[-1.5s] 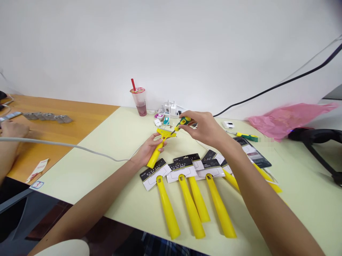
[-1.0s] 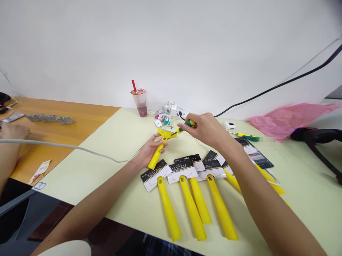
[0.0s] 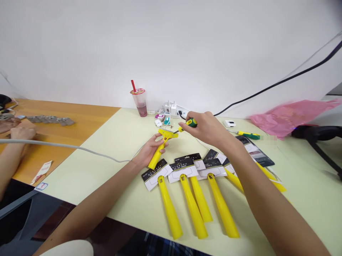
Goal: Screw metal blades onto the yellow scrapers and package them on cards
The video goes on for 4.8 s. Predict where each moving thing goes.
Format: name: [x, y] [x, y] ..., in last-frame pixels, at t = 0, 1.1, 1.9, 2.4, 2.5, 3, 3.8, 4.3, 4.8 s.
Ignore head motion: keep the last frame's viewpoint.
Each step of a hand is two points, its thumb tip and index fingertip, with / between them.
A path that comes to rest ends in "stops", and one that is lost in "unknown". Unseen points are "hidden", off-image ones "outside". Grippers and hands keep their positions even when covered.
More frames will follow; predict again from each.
green and yellow screwdriver: [186, 126] [185, 127] [185, 127] [183, 127] [183, 126] [180, 123] [183, 129] [181, 129] [177, 129]
right hand: [181, 123]/[186, 125] [180, 125]/[187, 127] [179, 125]/[187, 125] [176, 127]/[179, 130] [179, 127]/[180, 127] [176, 125]/[176, 120] [178, 125]/[186, 124] [176, 126]/[180, 125] [175, 126]/[176, 125]

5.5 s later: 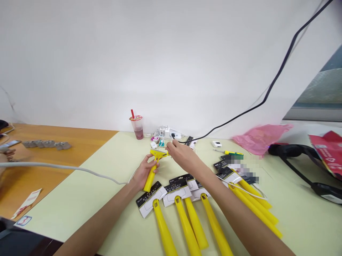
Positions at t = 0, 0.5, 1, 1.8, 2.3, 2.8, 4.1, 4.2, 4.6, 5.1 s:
yellow scraper with metal blade: [153, 171] [154, 171] [154, 171] [154, 171] [156, 171] [154, 171] [150, 118] [145, 116] [146, 119] [149, 124]
green and yellow screwdriver: [171, 152] [171, 151] [173, 151] [177, 154] [178, 155] [177, 155] [205, 146] [201, 143] [195, 141] [215, 140]
black and white packaging card: [190, 142] [190, 142] [190, 142] [190, 142] [190, 142] [190, 142] [190, 142] [190, 142] [188, 141] [199, 142]
left hand: [159, 161]/[155, 155] [159, 162]/[155, 155] [160, 162]/[154, 156] [160, 163]/[155, 156] [162, 162]/[156, 156] [162, 162]/[157, 156] [154, 114]/[149, 108] [150, 114]/[146, 108] [150, 123]/[152, 115] [153, 128]/[160, 117]
right hand: [169, 150]/[168, 150] [175, 152]/[170, 152] [172, 153]/[174, 148] [172, 154]/[181, 150] [174, 153]/[184, 155] [175, 152]/[184, 158] [199, 148]/[205, 149] [196, 146]/[201, 147] [187, 146]/[195, 143] [201, 143]/[212, 144]

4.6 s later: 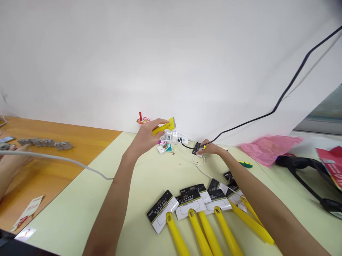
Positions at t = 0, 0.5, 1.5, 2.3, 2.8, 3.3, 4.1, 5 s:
yellow scraper with metal blade: [163, 127] [165, 133] [162, 132] [167, 135] [175, 136] [188, 141] [182, 135] [189, 136]
green and yellow screwdriver: [204, 147] [227, 149] [210, 144] [218, 144] [217, 147] [225, 150] [216, 149] [217, 151]
black and white packaging card: [198, 149] [212, 151] [191, 154] [195, 156] [194, 155] [203, 152] [198, 143] [200, 150]
left hand: [167, 132]/[169, 123] [169, 137]/[177, 127] [159, 123]/[154, 119] [163, 127]/[159, 125] [176, 129]/[167, 124] [191, 135]/[169, 121] [183, 130]/[161, 120] [186, 126]/[176, 114]
right hand: [195, 152]/[204, 150] [212, 152]/[224, 153] [191, 141]/[202, 148] [200, 141]/[209, 148] [200, 138]/[207, 149] [210, 136]/[214, 148] [202, 137]/[201, 144] [200, 151]/[196, 153]

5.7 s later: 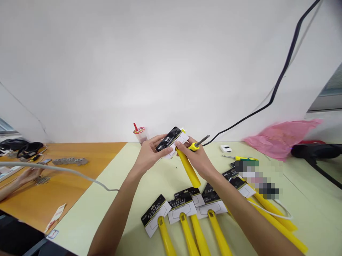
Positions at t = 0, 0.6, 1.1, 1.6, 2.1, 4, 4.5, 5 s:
yellow scraper with metal blade: [185, 161] [163, 167] [171, 154] [169, 184] outside [151, 225] stops
green and yellow screwdriver: [194, 146] [186, 157] [180, 164] [179, 190] outside [278, 175] [282, 163] [268, 191]
black and white packaging card: [172, 141] [157, 140] [163, 152] [161, 169] [146, 209] [153, 192] stops
thin white cable: [275, 215] [275, 215] [275, 215] [275, 215] [275, 215] [260, 182] [267, 181] [206, 171]
left hand: [172, 146]/[170, 134] [147, 139]/[149, 138] [138, 128]/[155, 128] [162, 168]/[165, 152] [151, 207]/[154, 195] [219, 220]/[219, 207] [191, 238]/[196, 224] [142, 190]/[146, 189]
right hand: [176, 142]/[176, 143] [160, 163]/[167, 165] [178, 155]/[177, 154] [185, 188]/[174, 173] outside [255, 174]/[270, 183] [264, 172]/[268, 175] [248, 180]/[266, 195]

